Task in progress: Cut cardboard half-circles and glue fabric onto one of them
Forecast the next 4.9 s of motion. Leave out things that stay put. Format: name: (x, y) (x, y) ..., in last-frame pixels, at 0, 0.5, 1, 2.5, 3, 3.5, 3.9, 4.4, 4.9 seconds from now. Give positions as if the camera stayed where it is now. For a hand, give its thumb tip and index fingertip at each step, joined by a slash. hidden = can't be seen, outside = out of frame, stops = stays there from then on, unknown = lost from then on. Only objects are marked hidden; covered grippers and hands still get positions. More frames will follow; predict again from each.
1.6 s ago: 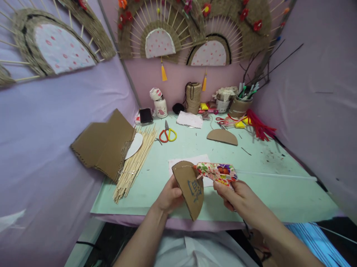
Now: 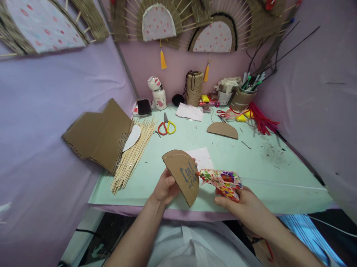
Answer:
floral-patterned hot glue gun: (222, 180) (221, 186) (220, 192) (220, 186) (228, 183) (217, 175) (219, 178) (273, 163) (279, 162)
brown cardboard half-circle: (182, 175) (178, 169) (176, 165) (183, 171) (183, 172) (186, 176) (185, 174) (181, 153) (193, 162)
left hand: (175, 178)/(186, 158) (172, 173)/(180, 154) (173, 172)/(173, 152) (182, 183)/(181, 156) (180, 180)/(183, 156) (182, 184)/(187, 160) (182, 183)/(186, 158) (186, 165)/(179, 143) (195, 170)/(193, 161)
right hand: (213, 195)/(216, 198) (213, 202)/(217, 206) (212, 209)/(208, 207) (212, 200)/(203, 194) (221, 195)/(213, 191) (209, 189)/(207, 191) (214, 189)/(210, 191) (272, 169)/(268, 168) (277, 165)/(283, 158)

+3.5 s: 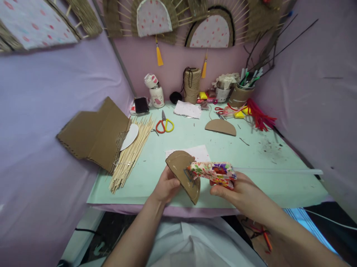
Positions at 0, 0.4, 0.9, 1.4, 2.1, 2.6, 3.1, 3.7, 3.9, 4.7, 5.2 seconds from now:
floral-patterned hot glue gun: (215, 172) (217, 175) (270, 159) (275, 158) (277, 162) stops
brown cardboard half-circle: (184, 174) (183, 172) (179, 151) (192, 160) (192, 161) (192, 162) (191, 162) (191, 163) (188, 163) stops
left hand: (180, 182)/(185, 158) (180, 181)/(183, 156) (183, 163)/(177, 142) (193, 168)/(192, 159) (196, 171)/(192, 160) (196, 171)/(191, 160) (196, 171)/(191, 159) (196, 172)/(191, 157) (183, 157)/(179, 147) (182, 169)/(186, 165) (169, 170)/(172, 155)
right hand: (207, 186)/(205, 189) (211, 186)/(208, 189) (269, 165)/(265, 164) (274, 161)/(280, 154) (224, 181)/(221, 172) (214, 185)/(211, 178) (213, 184)/(211, 178) (214, 184)/(211, 178) (215, 185)/(212, 177) (193, 180)/(187, 169) (192, 177)/(186, 167)

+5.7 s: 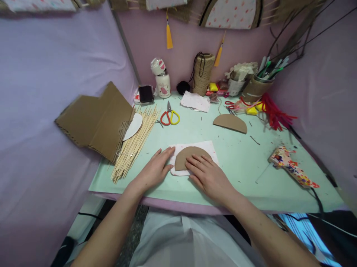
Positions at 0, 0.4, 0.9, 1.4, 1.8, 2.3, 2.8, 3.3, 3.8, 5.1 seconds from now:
brown cardboard half-circle: (191, 158) (191, 158) (191, 158) (191, 158) (191, 158) (191, 158) (191, 158) (195, 157) (196, 139) (185, 126)
white fabric piece with pink dots: (193, 157) (193, 157) (193, 157) (193, 157) (193, 157) (193, 157) (193, 157) (194, 154) (195, 136) (186, 125)
left hand: (171, 164)/(177, 148) (171, 164)/(176, 148) (181, 164)/(184, 146) (198, 182)/(193, 154) (200, 186)/(192, 154) (196, 173)/(189, 147) (183, 145)/(182, 137) (181, 143)/(181, 144) (170, 123)/(179, 126) (173, 121)/(177, 117)
right hand: (191, 174)/(185, 164) (190, 175)/(185, 164) (192, 173)/(190, 152) unknown

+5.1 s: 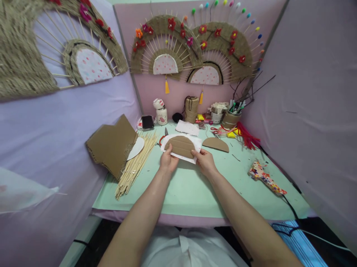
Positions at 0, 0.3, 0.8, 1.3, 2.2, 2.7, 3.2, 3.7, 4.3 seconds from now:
brown cardboard half-circle: (181, 147) (186, 145) (183, 142) (191, 144) (195, 143) (191, 142) (190, 143) (178, 145) (181, 150)
white fabric piece with pink dots: (181, 147) (187, 145) (185, 145) (191, 146) (195, 146) (191, 145) (189, 145) (178, 148) (181, 149)
left hand: (171, 143)/(174, 140) (175, 145)/(175, 141) (175, 147)/(177, 142) (185, 150)/(185, 142) (196, 158)/(193, 151) (188, 149)/(187, 150) (177, 145)/(184, 149) (175, 145)/(172, 140) (174, 144)/(176, 141)
right hand: (191, 151)/(191, 149) (197, 149)/(197, 147) (205, 144)/(198, 145) (196, 151)/(196, 151) (200, 147)/(202, 149) (200, 146)/(200, 150) (206, 144)/(202, 149) (194, 150)/(192, 153) (195, 151)/(196, 148)

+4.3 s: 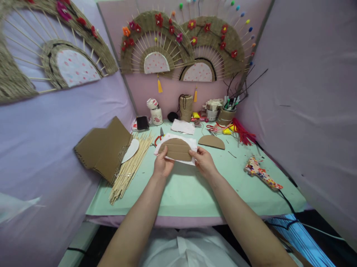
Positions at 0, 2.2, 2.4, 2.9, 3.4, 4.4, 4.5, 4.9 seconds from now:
brown cardboard half-circle: (175, 150) (149, 167) (147, 164) (153, 157) (153, 163) (152, 167) stops
white fabric piece with pink dots: (176, 149) (150, 168) (147, 165) (154, 157) (154, 163) (153, 167) stops
scissors with red and yellow handles: (161, 136) (164, 140) (174, 142) (192, 199) (188, 195) stops
left hand: (168, 145)/(170, 141) (151, 167)/(145, 159) (150, 164)/(143, 155) (151, 160)/(143, 142) (154, 164)/(146, 152) (153, 168)/(145, 158) stops
right hand: (189, 151)/(190, 147) (161, 132)/(162, 132) (172, 144)/(174, 145) (194, 196)/(185, 201) (188, 201)/(180, 202) (192, 200)/(180, 204) (192, 200)/(181, 204) (189, 199)/(181, 208)

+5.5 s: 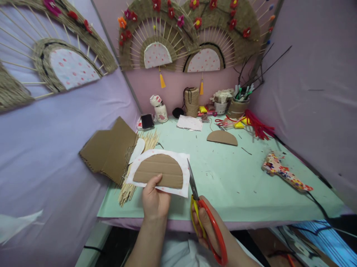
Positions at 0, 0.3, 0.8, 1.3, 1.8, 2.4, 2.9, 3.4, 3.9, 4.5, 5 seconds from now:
brown cardboard half-circle: (160, 171) (159, 171) (159, 171) (161, 172) (164, 174) (164, 175) (162, 175) (167, 179) (165, 180) (166, 181) (169, 185)
white fabric piece with pink dots: (160, 171) (160, 171) (160, 171) (161, 172) (165, 175) (165, 176) (163, 177) (168, 181) (166, 181) (167, 183) (169, 186)
scissors with red and yellow handles: (198, 202) (198, 202) (200, 204) (203, 205) (204, 205) (205, 207) (205, 209) (207, 209) (209, 209) stops
left hand: (161, 172)/(150, 160) (160, 173)/(149, 160) (159, 172)/(149, 160) (161, 172)/(150, 158) (165, 175)/(155, 160) (164, 175)/(155, 161) (162, 176)/(155, 162) (167, 179)/(161, 163) (166, 179)/(160, 163) (167, 181)/(162, 164) (169, 185)/(164, 165)
right hand: (197, 206)/(195, 217) (197, 206)/(195, 215) (198, 207)/(202, 217) (205, 208)/(203, 218) (208, 209)/(204, 217) (204, 209)/(207, 219) (209, 215)/(207, 221) (211, 216)/(207, 220) (208, 216)/(212, 222) (216, 223)/(213, 224) (214, 221)/(215, 224)

